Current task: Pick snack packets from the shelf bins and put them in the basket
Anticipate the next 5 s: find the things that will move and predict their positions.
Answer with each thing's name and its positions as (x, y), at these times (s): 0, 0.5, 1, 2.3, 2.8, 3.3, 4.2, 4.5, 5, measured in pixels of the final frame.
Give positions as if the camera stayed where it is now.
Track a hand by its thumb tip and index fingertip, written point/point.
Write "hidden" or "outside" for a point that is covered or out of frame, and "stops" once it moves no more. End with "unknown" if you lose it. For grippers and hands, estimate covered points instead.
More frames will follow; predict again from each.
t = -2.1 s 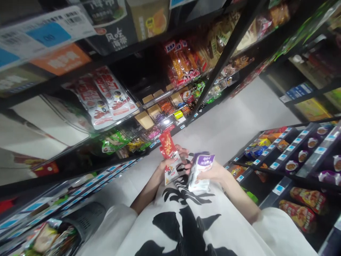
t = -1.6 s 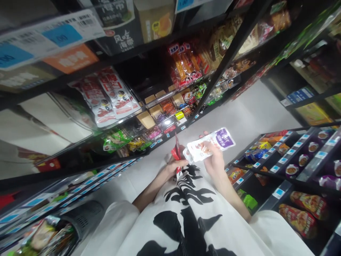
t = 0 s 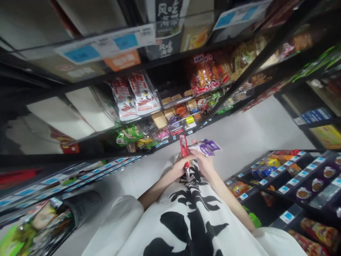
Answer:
purple and white snack packets: (205, 148) (201, 147) (190, 148) (172, 117) stops
red and white snack packet: (185, 153) (179, 155) (173, 159) hidden (175, 171) (153, 213) (138, 212) (128, 215) (136, 196)
red and white snack packet: hidden hidden hidden hidden (168, 163) (141, 176) (107, 210) (121, 191) hidden
left hand: (196, 156)/(192, 156) (190, 156)/(188, 156) (183, 156)/(181, 157) unknown
right hand: (193, 150)/(195, 141) (197, 156)/(201, 149) (194, 156)/(188, 144) (174, 115)/(168, 112) (173, 138)/(171, 139) (141, 173)/(139, 163) (117, 212)/(123, 197) (128, 204)/(134, 190) (150, 204)/(146, 196)

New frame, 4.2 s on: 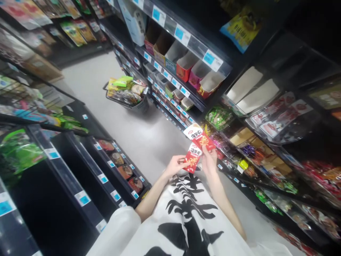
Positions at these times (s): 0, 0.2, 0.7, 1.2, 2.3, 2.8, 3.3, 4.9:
red and white snack packet: (192, 158) (188, 151) (199, 150) (218, 177) (232, 98) hidden hidden hidden
red and white snack packet: (199, 138) (213, 142) hidden hidden hidden hidden hidden hidden
left hand: (190, 164)/(191, 158) (188, 157)/(188, 152) (200, 155)/(195, 150) (216, 180)/(215, 170) (163, 153)/(164, 154) (153, 135)/(156, 135) (117, 108)/(121, 110) unknown
right hand: (204, 147)/(208, 145) (209, 151)/(212, 150) (200, 165)/(201, 158) (223, 175)/(222, 175) (232, 98)/(233, 94) (165, 109)/(168, 114) (125, 97)/(124, 96) (129, 98)/(132, 97)

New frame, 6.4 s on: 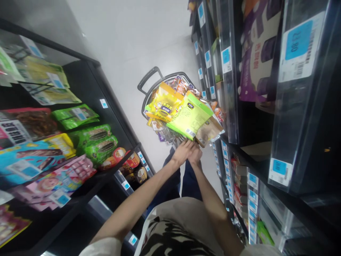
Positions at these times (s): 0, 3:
dark silvery snack packets: (178, 139) (186, 149)
left hand: (189, 150)/(199, 145) (175, 142)/(185, 140)

